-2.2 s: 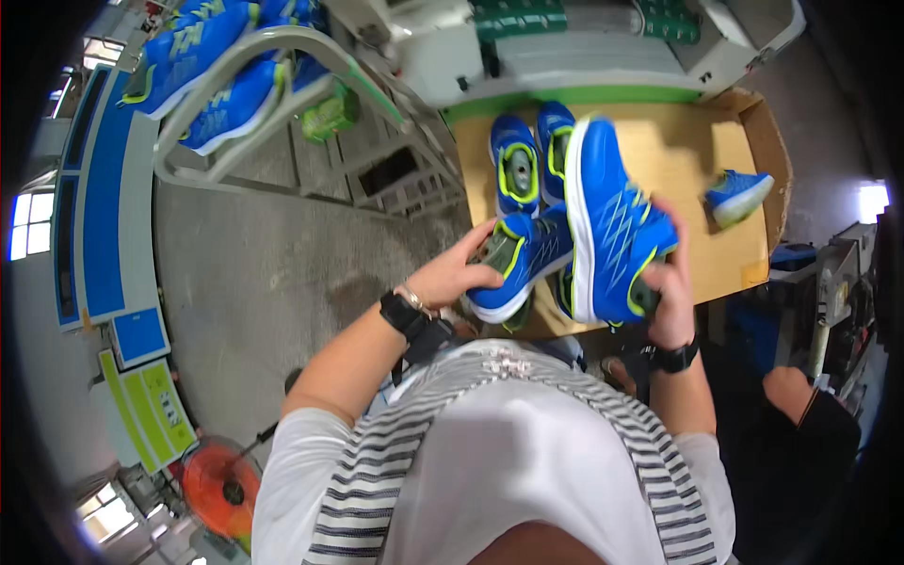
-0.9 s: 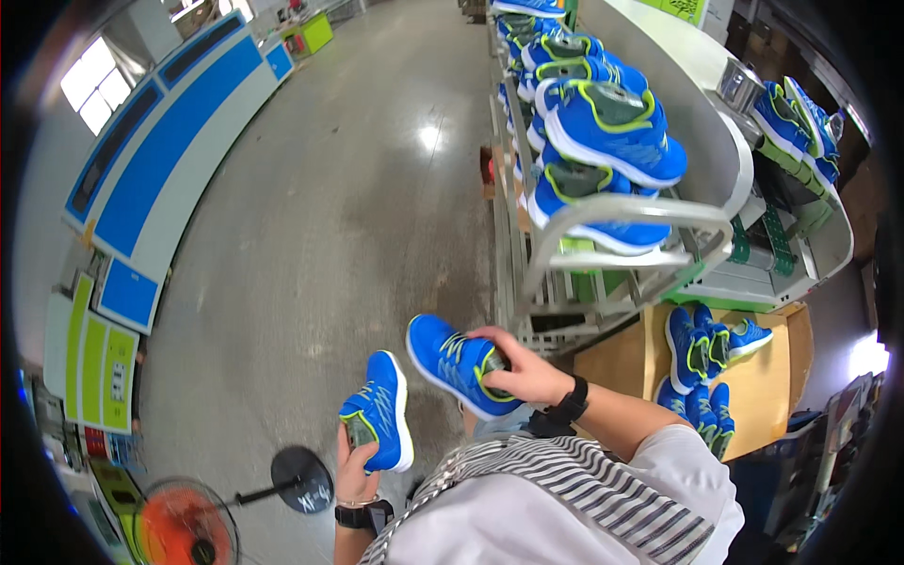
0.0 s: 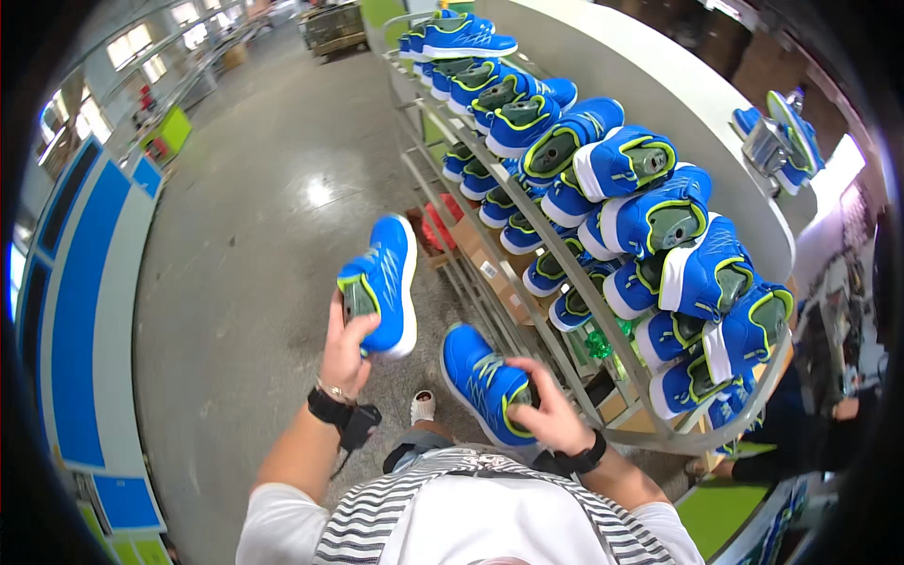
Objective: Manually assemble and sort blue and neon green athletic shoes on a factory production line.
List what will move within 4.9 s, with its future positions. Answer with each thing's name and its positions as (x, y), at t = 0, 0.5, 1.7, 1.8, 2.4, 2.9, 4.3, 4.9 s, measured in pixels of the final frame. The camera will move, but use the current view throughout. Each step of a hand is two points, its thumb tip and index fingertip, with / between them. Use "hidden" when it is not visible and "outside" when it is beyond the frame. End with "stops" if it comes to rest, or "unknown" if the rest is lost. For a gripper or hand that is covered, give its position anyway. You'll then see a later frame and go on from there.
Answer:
blue and neon green shoe: (381, 287) (541, 65) (574, 102) (567, 97) (401, 131) (344, 338) (373, 161) (450, 128)
blue and neon green shoe: (489, 386) (597, 86) (567, 98) (552, 86) (420, 140) (359, 296) (388, 134) (437, 129)
left hand: (371, 318)/(355, 277) (523, 58)/(515, 36) (567, 93)/(558, 69) (562, 92)/(551, 73) (366, 169)/(385, 165) (339, 342)/(346, 335) (367, 157)/(375, 153) (439, 129)/(447, 123)
right hand: (514, 412)/(512, 365) (630, 87)/(668, 87) (547, 121)/(594, 100) (536, 109)/(568, 91) (402, 217)/(469, 154) (376, 341)/(373, 290) (394, 161)/(424, 147) (429, 144)/(453, 133)

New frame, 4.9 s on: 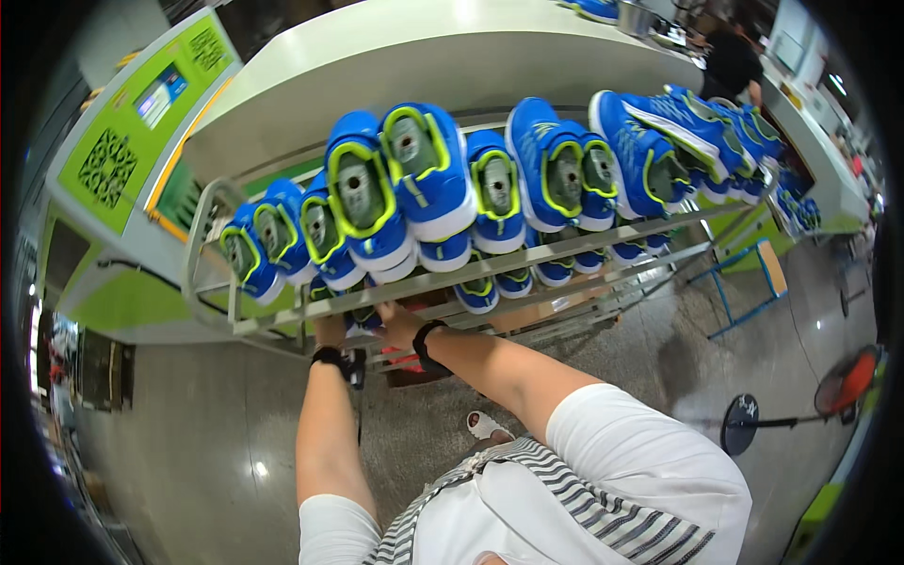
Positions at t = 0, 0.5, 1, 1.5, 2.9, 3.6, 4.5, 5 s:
blue and neon green shoe: (325, 299) (319, 324) (301, 324) (303, 337) stops
blue and neon green shoe: hidden hidden hidden hidden (741, 120) (771, 135) (493, 354) (390, 291)
blue and neon green shoe: (740, 141) (740, 141) (740, 141) (740, 141) (740, 141) (712, 85) (374, 519) (395, 494)
left hand: (334, 313)/(324, 300) (319, 312)/(305, 302) (325, 322)/(290, 314) (337, 370)/(312, 357) (796, 281)/(813, 261) (729, 97)/(717, 70) outside/(329, 563) (367, 522)/(371, 503)
right hand: (362, 333)/(359, 295) (648, 188)/(652, 178) (672, 111)/(701, 95) (661, 126)/(699, 110) (738, 125)/(737, 120) (783, 162)/(785, 162) (510, 350)/(501, 317) (394, 317)/(417, 277)

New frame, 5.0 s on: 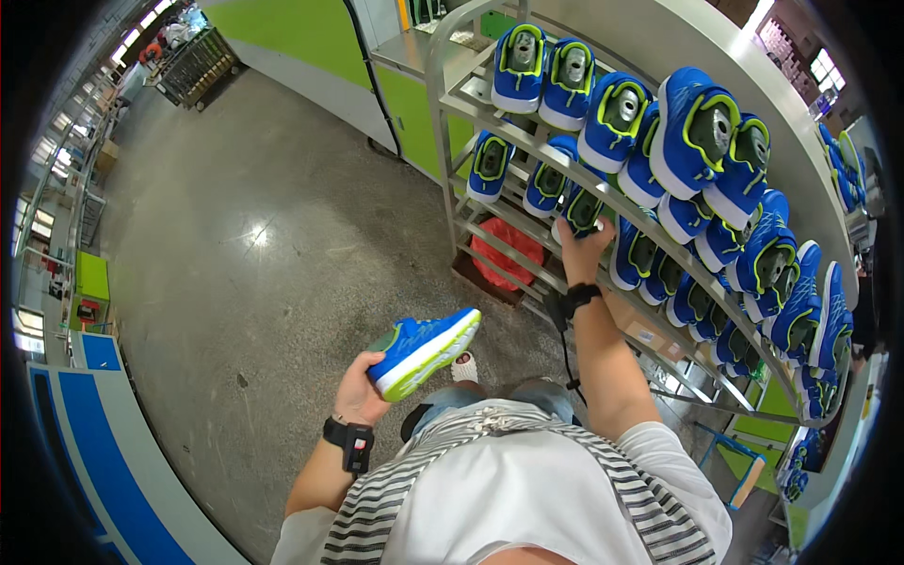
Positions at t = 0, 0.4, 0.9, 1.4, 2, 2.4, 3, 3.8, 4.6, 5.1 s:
blue and neon green shoe: (548, 179) (560, 176) (566, 189) (530, 198) hidden hidden hidden hidden hidden hidden
blue and neon green shoe: (582, 205) (583, 212) (583, 221) (584, 232) hidden hidden hidden hidden hidden hidden
blue and neon green shoe: (424, 353) (468, 275) (535, 167) (499, 173) hidden hidden hidden hidden hidden hidden
blue and neon green shoe: hidden hidden hidden hidden hidden hidden hidden (826, 286) (809, 272) (815, 297)
left hand: (376, 354)/(390, 340) (447, 301)/(436, 246) (546, 214)/(543, 166) (498, 187)/(502, 153) (511, 397)/(508, 387) (645, 408)/(644, 401) (725, 450)/(723, 449) (796, 368)/(796, 362) (795, 289)/(775, 282) (813, 310)/(806, 299)
right hand: (560, 224)/(601, 217) (546, 188)/(569, 164) (566, 223)/(580, 195) (541, 318)/(548, 267) (585, 511)/(589, 507) (615, 509)/(616, 507) (652, 525)/(649, 525) (795, 374)/(795, 370) (804, 270)/(801, 267) (805, 312)/(806, 296)

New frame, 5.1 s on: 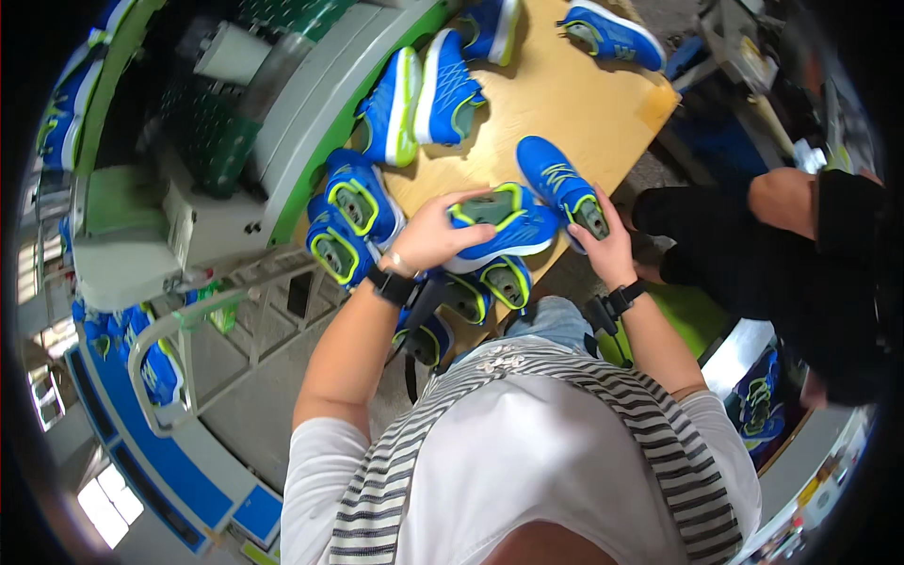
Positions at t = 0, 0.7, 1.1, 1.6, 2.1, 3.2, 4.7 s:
blue and neon green shoe: (500, 226) (190, 125) (170, 123) (169, 104) (169, 104) (169, 104) hidden
blue and neon green shoe: (562, 191) outside outside outside outside outside hidden
blue and neon green shoe: hidden hidden (560, 62) (551, 113) (505, 151) (503, 154) (514, 173)
left hand: (489, 232)/(486, 195) (176, 143)/(159, 152) (189, 113)/(171, 114) (423, 224)/(404, 184) (541, 224)/(532, 162) unknown
right hand: (573, 226)/(595, 187) outside (289, 38)/(281, 7) (545, 162)/(578, 108) (623, 66)/(642, 53) (522, 202)/(540, 154) (564, 148)/(603, 107)

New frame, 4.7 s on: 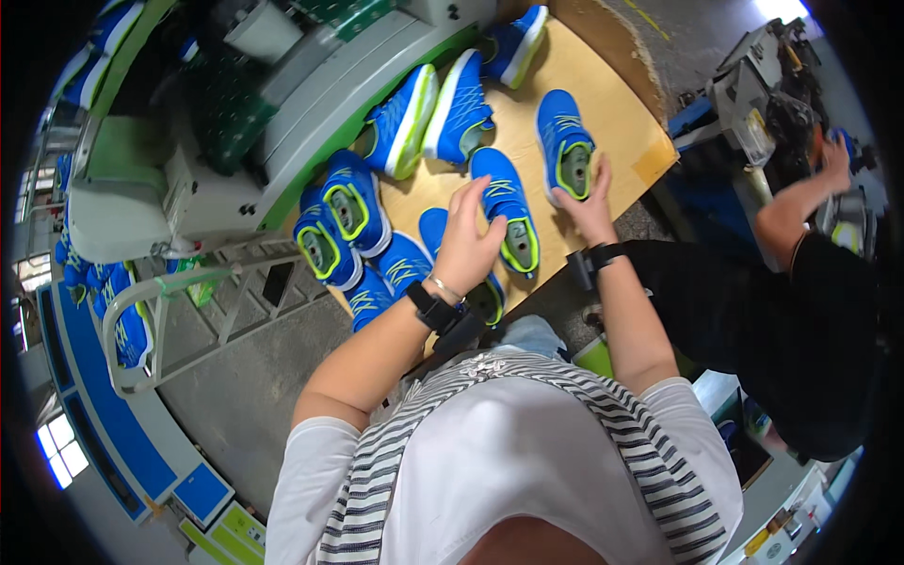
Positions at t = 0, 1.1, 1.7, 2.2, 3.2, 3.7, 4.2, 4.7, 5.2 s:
blue and neon green shoe: (504, 209) (176, 147) (174, 92) stops
blue and neon green shoe: (566, 144) (334, 5) outside hidden hidden hidden hidden hidden hidden
blue and neon green shoe: hidden hidden (511, 158) (571, 231) (543, 231) (548, 229) (552, 228) (549, 220) (570, 187)
blue and neon green shoe: (459, 109) (459, 109) (459, 109) (459, 109) (450, 124) (449, 197) (449, 197) (449, 197) (486, 187)
blue and neon green shoe: (400, 123) (400, 123) (400, 123) (400, 123) (400, 123) (400, 123) (400, 123) (450, 131) (444, 161)
left hand: (502, 220)/(485, 177) (199, 151)/(169, 128) (321, 220)/(302, 190) (372, 292)/(361, 264) (480, 153)/(448, 119) (433, 151)/(434, 149) (458, 141)/(403, 129) (457, 167)/(415, 127) (453, 167)/(431, 139)
right hand: (556, 191)/(602, 156) (369, 20)/outside (482, 151)/(488, 122) (587, 253)/(603, 236) (537, 266)/(570, 228) (540, 262)/(574, 224) (542, 261)/(579, 228) (543, 252)/(579, 218) (501, 217)/(537, 190)

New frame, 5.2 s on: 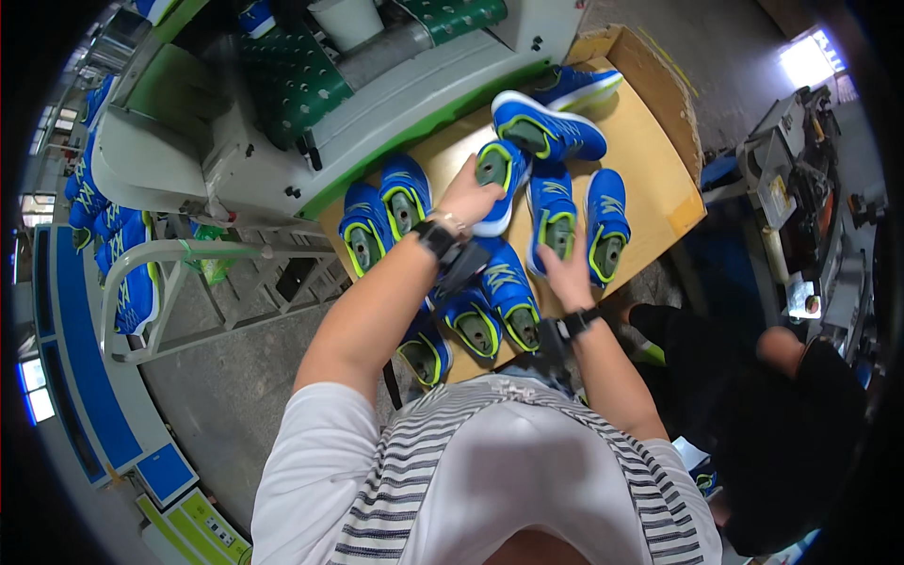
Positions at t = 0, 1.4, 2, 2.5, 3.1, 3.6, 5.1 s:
blue and neon green shoe: (607, 226) (596, 223) (588, 233) (587, 233) (583, 240) (580, 239) (593, 227)
blue and neon green shoe: (552, 215) outside outside outside outside outside hidden
blue and neon green shoe: (497, 184) (247, 41) (247, 41) (247, 41) (247, 41) (247, 41) hidden
blue and neon green shoe: (548, 127) (548, 127) (557, 245) (544, 256) stops
blue and neon green shoe: hidden hidden hidden (521, 166) (538, 167) (467, 164) (444, 209)
blue and neon green shoe: (576, 88) (576, 88) (576, 88) (576, 88) (576, 88) (576, 88) (251, 288)
left hand: (504, 191)/(481, 160) (504, 230)/(516, 177) (574, 288)/(545, 257) (420, 285)/(419, 259) (497, 162)/(541, 143) (458, 161)/(420, 122) (249, 314)/(234, 276)
right hand: (541, 246)/(574, 225) (596, 245)/(629, 213) (575, 274)/(611, 244) (578, 272)/(607, 241) (574, 281)/(607, 248) (575, 279)/(606, 246) (581, 270)/(616, 248)

